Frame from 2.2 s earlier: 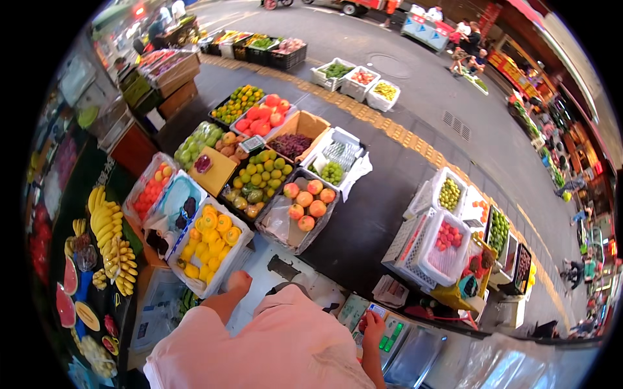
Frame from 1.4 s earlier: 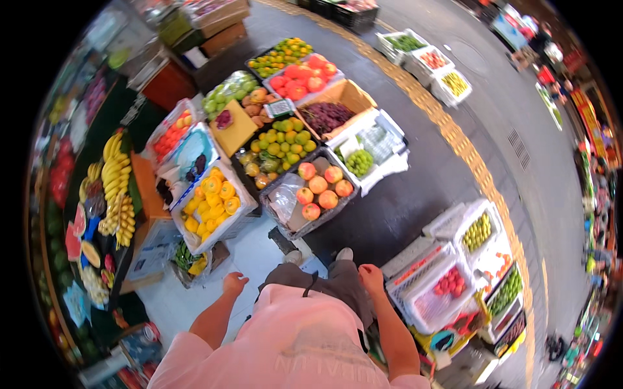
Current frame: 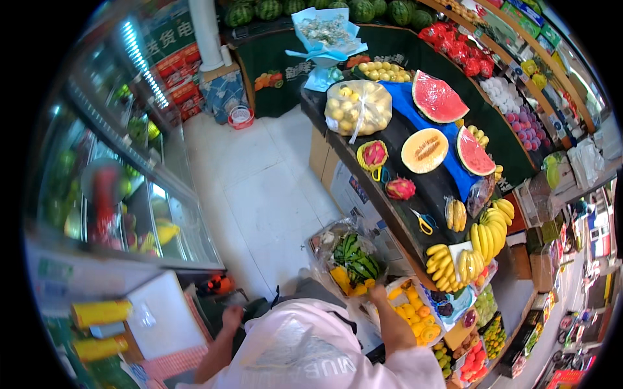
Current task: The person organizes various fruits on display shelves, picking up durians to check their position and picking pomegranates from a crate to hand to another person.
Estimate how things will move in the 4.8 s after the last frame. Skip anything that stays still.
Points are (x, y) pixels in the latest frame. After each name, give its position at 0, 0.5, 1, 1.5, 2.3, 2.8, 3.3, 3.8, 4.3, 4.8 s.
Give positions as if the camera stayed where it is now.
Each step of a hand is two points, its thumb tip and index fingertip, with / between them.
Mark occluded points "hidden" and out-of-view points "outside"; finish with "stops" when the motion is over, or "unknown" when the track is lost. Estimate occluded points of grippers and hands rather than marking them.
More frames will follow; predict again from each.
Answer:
green printed cloth skirt: (453, 86) (453, 86) (453, 86) (453, 86) (453, 86) (435, 95) (420, 85) (437, 69) (447, 54) (455, 60)
left hand: (241, 307)/(242, 314) (215, 246)/(213, 247) (224, 97)/(226, 98) (268, 73)/(267, 76) (360, 64)/(359, 66) (405, 76)/(403, 77) (410, 75)/(409, 77) (423, 39)/(425, 44) (438, 43)/(444, 43) (467, 32)/(467, 29)
right hand: (369, 289)/(369, 292) (264, 158)/(267, 158) (305, 195)/(301, 197) (285, 64)/(288, 66) (377, 71)/(375, 73) (400, 77)/(398, 80) (406, 70)/(406, 76) (436, 66)/(439, 69) (458, 40)/(464, 46) (458, 48)/(465, 47)

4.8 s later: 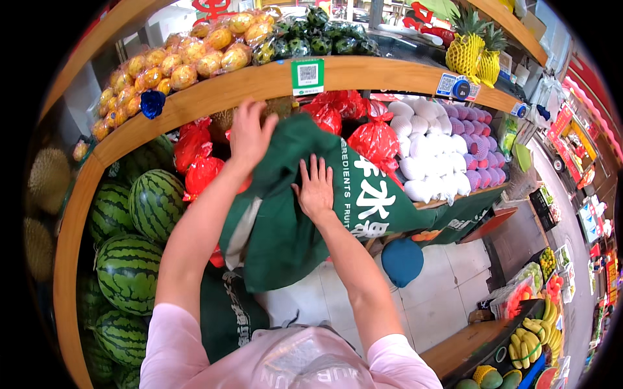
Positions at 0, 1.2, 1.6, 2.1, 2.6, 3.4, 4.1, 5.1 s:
green printed cloth skirt: (307, 204) (325, 220) (331, 216) (341, 198) (391, 248) stops
left hand: (273, 118)/(263, 106) (324, 165)/(318, 149) (320, 191)/(318, 176) (342, 221)/(347, 209) (405, 255)/(413, 249) (422, 267)/(422, 266) (468, 307)/(468, 309) (462, 299)/(462, 300)
right hand: (295, 184)/(304, 161) (329, 173)/(332, 169) (316, 146)/(322, 150) (356, 214)/(357, 210) (453, 242)/(451, 243) (509, 160)/(507, 162) (487, 92)/(483, 96) (489, 103)/(487, 103)

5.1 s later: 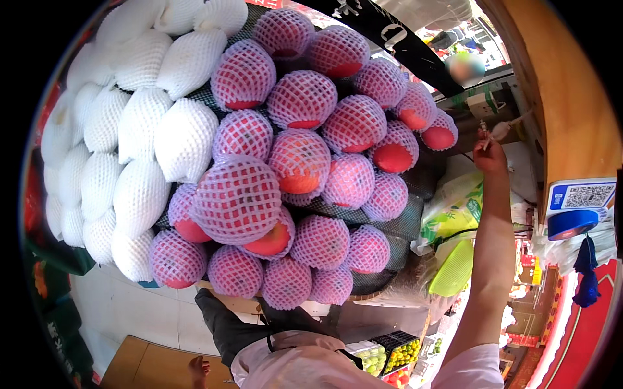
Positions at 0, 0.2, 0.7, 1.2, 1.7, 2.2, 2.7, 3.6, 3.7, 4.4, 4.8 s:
left hand: (200, 357)/(202, 358) (199, 358)/(201, 359) (204, 359)/(206, 359) (201, 354)/(204, 356) (204, 353)/(207, 354) (205, 366)/(207, 363) (157, 354)/(162, 352) (89, 348)/(91, 347) (76, 336)/(79, 336) unknown
right hand: (484, 129)/(478, 126) (482, 126)/(477, 122) (486, 116)/(479, 113) (490, 121)/(482, 116) (492, 116)/(484, 113) (482, 121)/(477, 118) (271, 228)/(264, 210) unknown

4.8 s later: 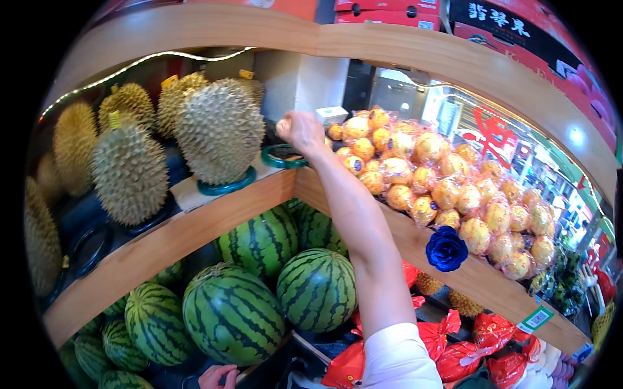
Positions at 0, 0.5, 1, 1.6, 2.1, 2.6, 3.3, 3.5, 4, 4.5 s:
left hand: (232, 373)/(233, 367) (243, 357)/(242, 352) (208, 349)/(207, 343) (134, 321)/(132, 313) (97, 230)/(93, 217) unknown
right hand: (284, 126)/(287, 123) (417, 116)/(435, 118) (232, 88)/(242, 82) (150, 86)/(164, 89) (145, 120)/(155, 115) (59, 216)/(59, 196) (44, 211)/(51, 205) (47, 238)/(50, 223) (149, 135)/(157, 127) (292, 107)/(287, 111)

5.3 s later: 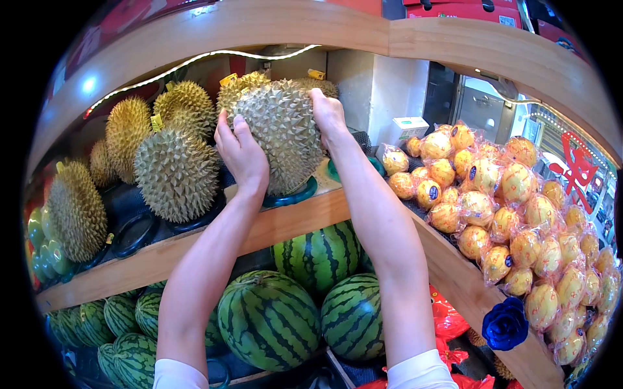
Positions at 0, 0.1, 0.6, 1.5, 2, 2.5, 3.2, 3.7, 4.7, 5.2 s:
round pale durian: (277, 136) (277, 136) (291, 130) (293, 137) (296, 136) (253, 141) stops
left hand: (236, 119)/(224, 113) (233, 121)/(221, 113) (244, 123)/(239, 98) (253, 125)/(240, 102) (247, 137)/(239, 116) (249, 258)/(256, 247) (155, 226)/(151, 225) (150, 235)/(146, 233) stops
right hand: (312, 94)/(307, 106) (310, 94)/(306, 106) (340, 94)/(333, 106) (345, 115)/(335, 124) (349, 119)/(339, 128) (226, 124)/(230, 113) (173, 116)/(190, 114) (173, 116)/(186, 115) (356, 189)/(361, 181) (364, 176)/(367, 167)

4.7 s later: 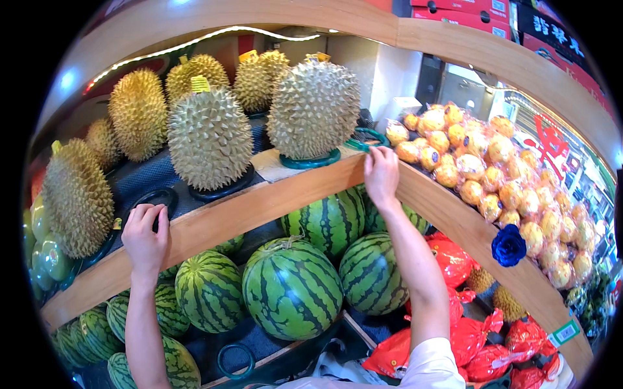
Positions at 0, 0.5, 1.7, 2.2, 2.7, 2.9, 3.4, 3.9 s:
large oblong durian: (77, 199) (77, 199) (75, 201) (86, 189) (75, 187) (66, 201) (56, 192) (316, 173)
left hand: (162, 211)/(160, 209) (166, 211)/(164, 211) (44, 211)/(43, 207) (54, 192)/(56, 192) (50, 213)/(43, 206) (55, 239)/(40, 222) unknown
right hand: (367, 157)/(370, 150) (370, 146)/(371, 139) (102, 168)/(115, 154) (101, 138)/(99, 149) (111, 136)/(112, 135) (98, 158)/(98, 143) (118, 177)/(113, 145) (486, 234)/(471, 157)

